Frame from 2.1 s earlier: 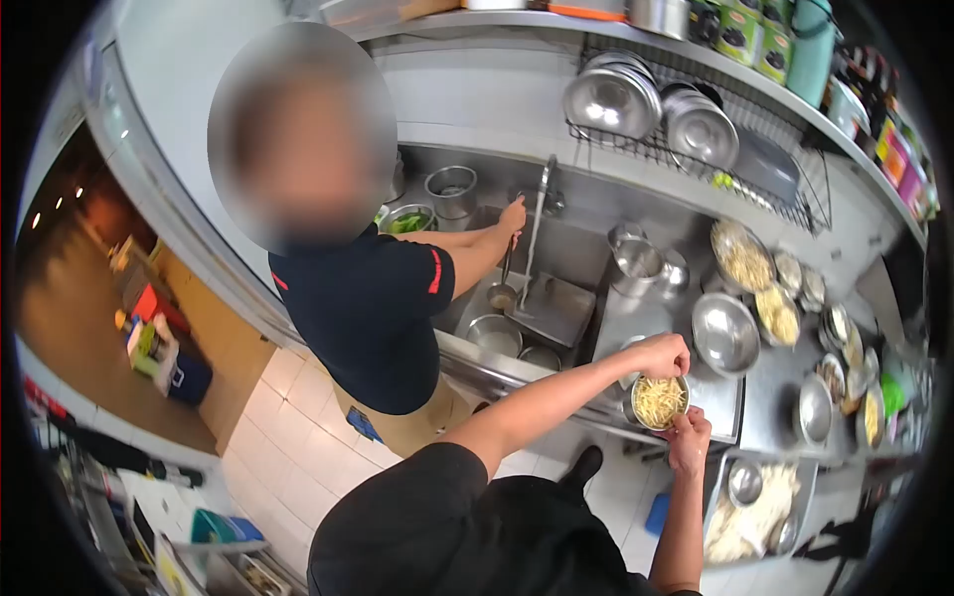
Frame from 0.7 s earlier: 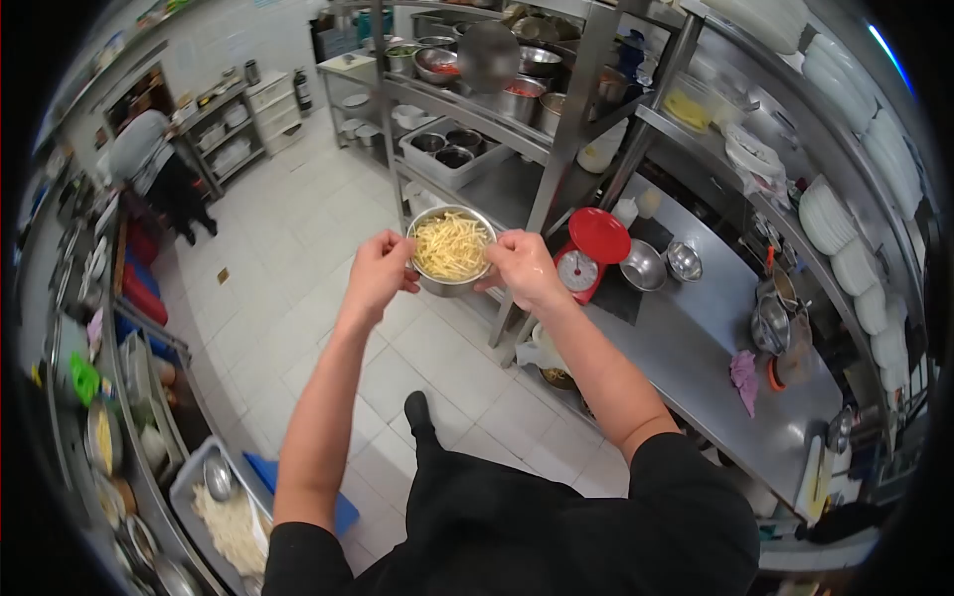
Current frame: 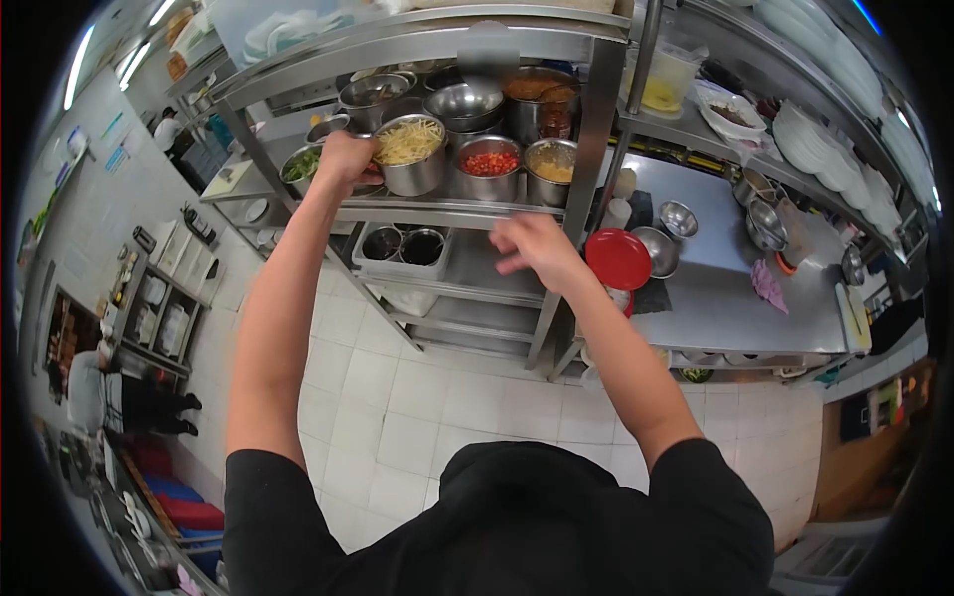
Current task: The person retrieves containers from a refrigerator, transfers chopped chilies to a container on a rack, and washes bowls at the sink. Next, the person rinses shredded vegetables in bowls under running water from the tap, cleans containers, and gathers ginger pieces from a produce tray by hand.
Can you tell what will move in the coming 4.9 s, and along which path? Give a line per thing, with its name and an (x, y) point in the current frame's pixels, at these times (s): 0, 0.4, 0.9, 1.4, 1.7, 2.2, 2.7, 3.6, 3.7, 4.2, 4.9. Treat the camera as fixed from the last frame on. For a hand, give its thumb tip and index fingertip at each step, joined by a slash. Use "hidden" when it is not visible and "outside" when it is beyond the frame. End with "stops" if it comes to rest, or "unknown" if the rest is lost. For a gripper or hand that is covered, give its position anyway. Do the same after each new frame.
left hand: (379, 144)/(376, 151) (397, 153)/(394, 163) (366, 218)/(355, 225) (697, 465)/(692, 461) (748, 496)/(747, 490) unknown
right hand: (501, 224)/(497, 241) (619, 462)/(620, 470) (638, 519)/(631, 527) outside outside outside unknown

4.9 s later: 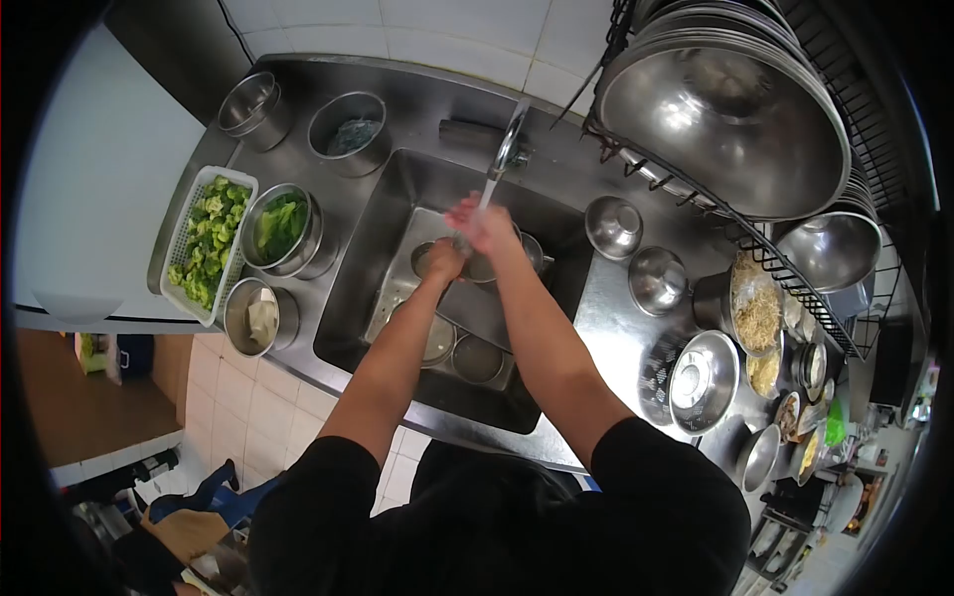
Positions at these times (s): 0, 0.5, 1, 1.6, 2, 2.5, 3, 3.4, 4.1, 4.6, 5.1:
plain cylindrical steel container: (477, 259) (477, 290) (459, 272) (470, 242) (469, 240) (468, 249) (463, 254) (462, 256) (456, 265) (458, 264) (482, 217)
left hand: (462, 252)/(453, 244) (462, 239)/(450, 262) (452, 243)/(434, 256) (443, 251)/(445, 251) (442, 249)/(445, 252) (442, 258)/(443, 253) (439, 264)/(440, 261) (437, 264)/(438, 262) (433, 270)/(427, 265) (436, 269)/(434, 265) (453, 232)/(451, 227)
right hand: (481, 198)/(480, 195) (489, 279)/(487, 275) (469, 265)/(471, 265) (524, 179)/(524, 191) (516, 173)/(516, 187) stops

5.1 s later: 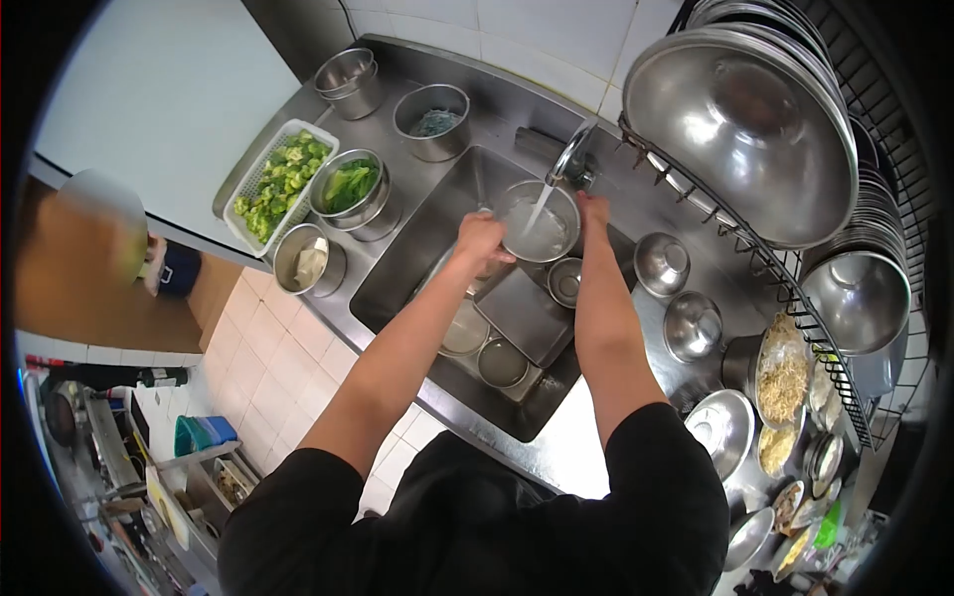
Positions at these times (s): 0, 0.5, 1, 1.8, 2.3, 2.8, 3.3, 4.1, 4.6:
plain cylindrical steel container: (537, 222) (543, 201) (526, 234) (220, 386) (140, 443) (149, 516) (196, 566) hidden hidden
left hand: (505, 227)/(505, 223) (510, 209)/(511, 207) (503, 235)/(499, 240) (214, 394)/(219, 388) (146, 456)/(148, 454) (155, 522)/(158, 523) (199, 571)/(202, 571) (120, 442)/(122, 446) (119, 436)/(123, 440)
right hand: (578, 189)/(579, 202) (573, 188)/(570, 201) (580, 185)/(577, 190) (370, 362)/(375, 361) (257, 389)/(266, 382) (166, 366)/(169, 361) (166, 383)/(172, 374) (130, 408)/(135, 404) (110, 413)/(116, 409)

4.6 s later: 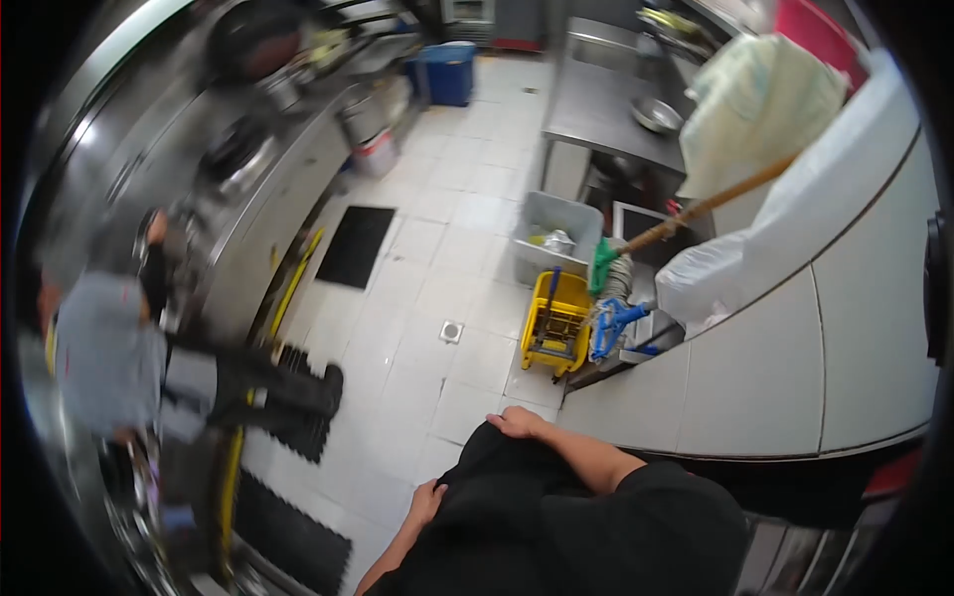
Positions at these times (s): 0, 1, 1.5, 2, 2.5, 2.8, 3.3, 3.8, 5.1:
large knobby ginger root: hidden hidden hidden hidden hidden (305, 45) (302, 53) (327, 41) (330, 40)
left hand: (449, 485)/(445, 489) (277, 186)/(280, 188) (383, 159)/(381, 162) (391, 103)/(389, 107) (360, 57)/(361, 60) (352, 62)/(354, 64) (337, 49)/(337, 51) (321, 42)/(321, 45) (328, 44)/(330, 51)
right hand: (487, 420)/(505, 425) (463, 172)/(469, 177) (492, 123)/(499, 125) (424, 44)/(426, 46) (379, 39)/(381, 40) (319, 39)/(319, 40) (305, 52)/(305, 50) (316, 30)/(312, 32) (344, 31)/(340, 30)

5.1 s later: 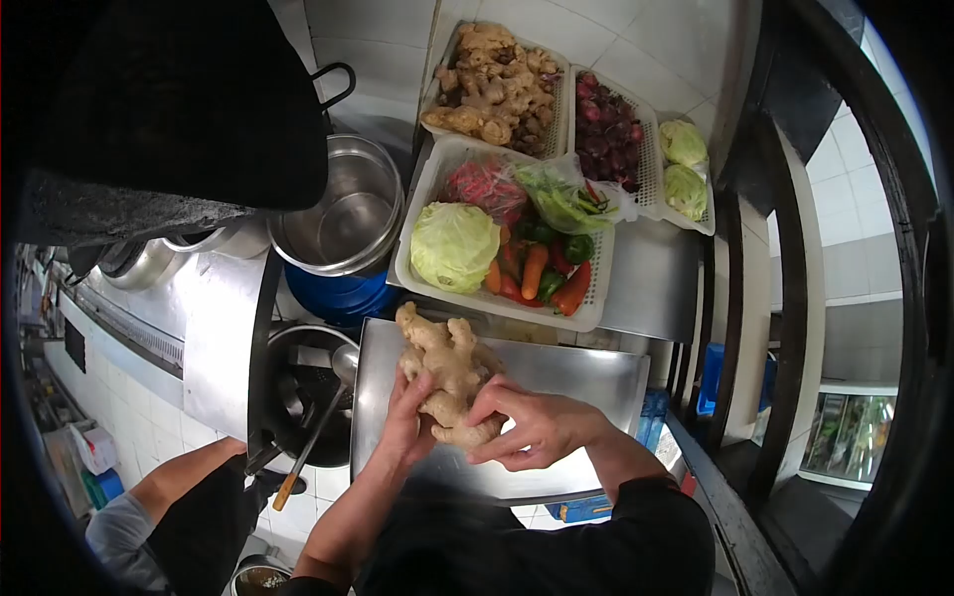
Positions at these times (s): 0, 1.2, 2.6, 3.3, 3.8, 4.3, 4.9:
large knobby ginger root: (447, 375) (397, 406) (402, 401) (414, 403) (365, 401) (360, 432) hidden
elongated ginger root: (467, 121) (480, 107) (372, 436) (373, 435) (345, 444) (335, 456) hidden
broad branched ginger root: (489, 45) (489, 45) (492, 40) (528, 214) (392, 362) (392, 399) hidden
small knobby ginger piece: hidden hidden hidden hidden hidden (529, 65) (553, 19)
left hand: (407, 371)/(432, 344) (371, 389)/(368, 373) (347, 414)/(377, 384) (333, 399)/(384, 370) (305, 400)/(355, 350) (304, 426)/(356, 379) unknown
right hand: (500, 455)/(478, 461) (505, 110)/(508, 100) (488, 49)/(506, 44) (573, 263)/(548, 265) (456, 414)/(442, 384) (482, 101)/(523, 64) (564, 13)/(585, 19)

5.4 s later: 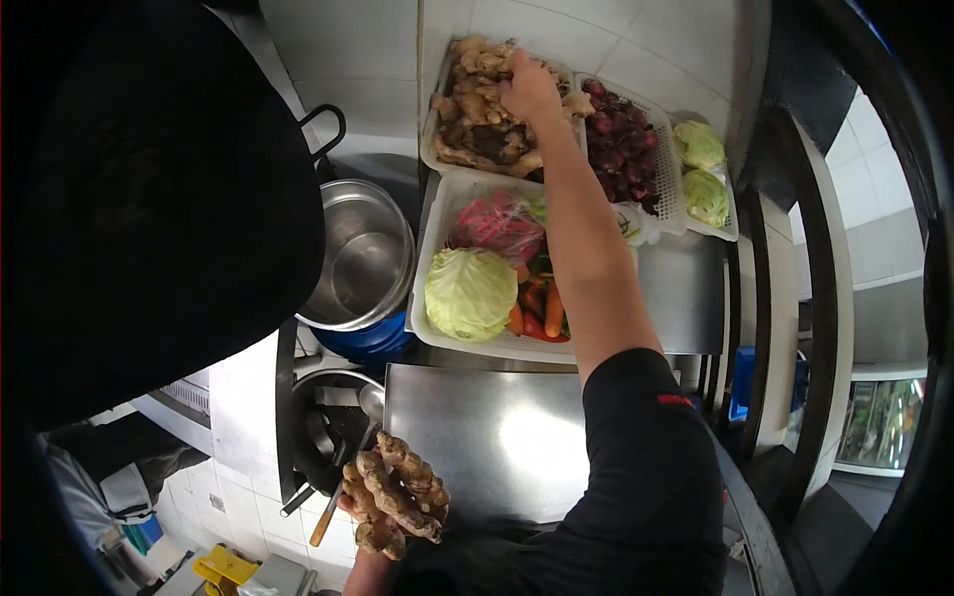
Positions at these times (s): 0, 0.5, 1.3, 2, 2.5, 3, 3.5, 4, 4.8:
large knobby ginger root: hidden hidden (400, 507) (390, 560) outside (417, 545) (444, 513) hidden hidden
elongated ginger root: hidden hidden (372, 525) (363, 571) outside (401, 556) (419, 525) (339, 590) outside
broad branched ginger root: hidden hidden (420, 480) (403, 537) outside (431, 541) hidden hidden hidden
pale forked ginger piece: hidden hidden (525, 88) (586, 294) (399, 554) (463, 494) (454, 506) (330, 594) outside
right hand: (504, 86)/(519, 61) (491, 106)/(504, 84) (502, 91)/(527, 78) (608, 293)/(579, 268) (406, 575)/(399, 536) (496, 492)/(484, 483) (466, 489)/(468, 494) outside/(305, 593) (207, 555)/(198, 538)

